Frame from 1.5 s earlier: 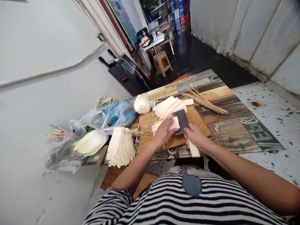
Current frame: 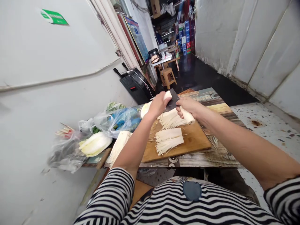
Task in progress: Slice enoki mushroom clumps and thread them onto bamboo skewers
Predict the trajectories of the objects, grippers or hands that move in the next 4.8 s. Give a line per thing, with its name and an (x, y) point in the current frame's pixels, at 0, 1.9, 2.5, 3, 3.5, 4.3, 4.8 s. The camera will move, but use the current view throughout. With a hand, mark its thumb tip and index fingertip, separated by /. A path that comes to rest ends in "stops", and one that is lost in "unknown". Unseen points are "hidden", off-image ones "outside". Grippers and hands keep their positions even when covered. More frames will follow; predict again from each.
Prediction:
steel cleaver with pale wooden handle: (174, 102) hidden hidden (288, 205) (211, 159) (214, 160) (219, 165)
enoki mushroom slice: (157, 104) hidden hidden (171, 118) stops

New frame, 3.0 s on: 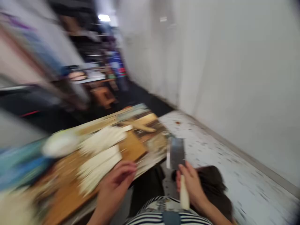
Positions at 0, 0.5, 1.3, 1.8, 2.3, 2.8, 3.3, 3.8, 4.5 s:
steel cleaver with pale wooden handle: (177, 159) (143, 158) (147, 157) (150, 158) (141, 148) (140, 146) stops
trimmed enoki mushroom clump: (99, 167) (99, 167) (103, 161) (106, 160) (115, 154) stops
left hand: (135, 173)/(136, 173) (35, 185)/(48, 176) (113, 166)/(111, 142) (117, 163)/(115, 146) (126, 157)/(122, 139) (125, 155)/(124, 140) (125, 154)/(124, 140) (127, 149)/(123, 140) (125, 153)/(124, 140)
right hand: (177, 163)/(179, 166) (143, 167)/(150, 169) (148, 162)/(152, 167) (151, 162)/(154, 166) (142, 150)/(145, 152) (141, 148)/(144, 150) stops

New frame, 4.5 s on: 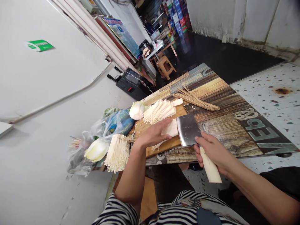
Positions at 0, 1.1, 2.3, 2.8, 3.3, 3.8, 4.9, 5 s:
steel cleaver with pale wooden handle: (191, 135) (190, 134) (190, 136) (186, 131) (180, 129) (180, 141) (173, 124) (173, 119)
enoki mushroom slice: hidden hidden hidden (163, 131) (164, 132) (165, 133) (165, 125) (166, 122)
left hand: (173, 136)/(173, 120) (174, 123)/(176, 120) (173, 123)/(176, 121) (172, 125)/(175, 122) (170, 124)/(175, 124) (169, 124)/(174, 124) (169, 115)/(174, 117) (170, 114)/(176, 114)
right hand: (192, 138)/(196, 141) (191, 139)/(195, 141) (190, 139)/(195, 141) (185, 137)/(187, 137) (180, 137)/(181, 135) (178, 142)/(179, 141) (173, 130)/(172, 128) (174, 129)/(174, 126)

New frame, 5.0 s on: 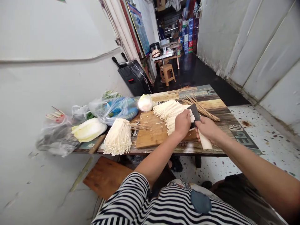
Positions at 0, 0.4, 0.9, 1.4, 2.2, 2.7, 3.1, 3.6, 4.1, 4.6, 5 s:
steel cleaver with pale wooden handle: (195, 117) (188, 91) (176, 103) (215, 131) (205, 135) (205, 135) (205, 134) (204, 134) (204, 134) (203, 135) (202, 135)
trimmed enoki mushroom clump: (178, 125) (178, 125) (178, 125) (185, 126) (179, 126) (180, 126) (180, 126) (176, 128) stops
enoki mushroom slice: (180, 119) (170, 98) (162, 108) (165, 110) stops
left hand: (189, 113)/(192, 115) (178, 87)/(182, 91) (168, 102)/(170, 104) (194, 139)/(192, 115) (187, 135)/(190, 119) (188, 135)/(191, 119) (192, 129)/(190, 120) (193, 122)/(192, 121) stops
right hand: (193, 124)/(194, 122) (188, 98)/(186, 96) (175, 102)/(175, 105) (216, 135)/(219, 138) (205, 139)/(207, 142) (205, 139)/(208, 142) (204, 138)/(206, 142) (204, 139)/(206, 142) (203, 139)/(206, 141) (201, 140)/(205, 143) (199, 139)/(203, 141)

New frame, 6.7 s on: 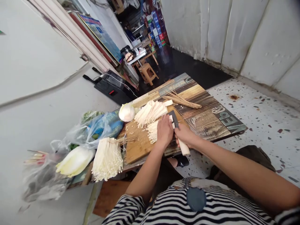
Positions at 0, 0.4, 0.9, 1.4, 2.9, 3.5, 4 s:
steel cleaver with pale wooden handle: (175, 125) (169, 122) (131, 101) (185, 116) (186, 127) (184, 126) (177, 122)
enoki mushroom slice: (160, 128) (158, 119) (124, 107) (146, 110) (147, 113) stops
left hand: (170, 121)/(170, 116) (160, 112)/(160, 103) (124, 92)/(129, 93) (146, 101)/(146, 100) (172, 119)/(173, 118) (171, 121)/(171, 117) (169, 121)/(170, 118)
right hand: (176, 133)/(174, 132) (168, 135)/(170, 133) (133, 109)/(131, 107) (186, 119)/(189, 119) (188, 131)/(191, 131) (183, 129)/(186, 129) (179, 129)/(178, 127)

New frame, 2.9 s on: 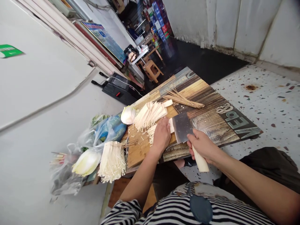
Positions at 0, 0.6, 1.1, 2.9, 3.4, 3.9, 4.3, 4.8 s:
steel cleaver with pale wooden handle: (184, 131) (182, 130) (175, 126) (160, 132) (163, 135) (176, 135) (163, 134) (178, 135)
trimmed enoki mushroom clump: (160, 131) (160, 131) (160, 131) (152, 136) (155, 132) (158, 135) (154, 135) (157, 135)
left hand: (170, 122)/(172, 120) (169, 124)/(170, 119) (167, 124)/(169, 121) (160, 133)/(156, 120) (161, 131)/(159, 119) (175, 134)/(168, 122) (160, 132)/(156, 116) (171, 130)/(174, 119)
right hand: (187, 136)/(190, 136) (182, 134)/(185, 133) (177, 133)/(177, 131) (161, 149)/(161, 145) (162, 148)/(163, 146) (176, 143)/(174, 144) (165, 149)/(165, 145) (179, 146)/(183, 144)

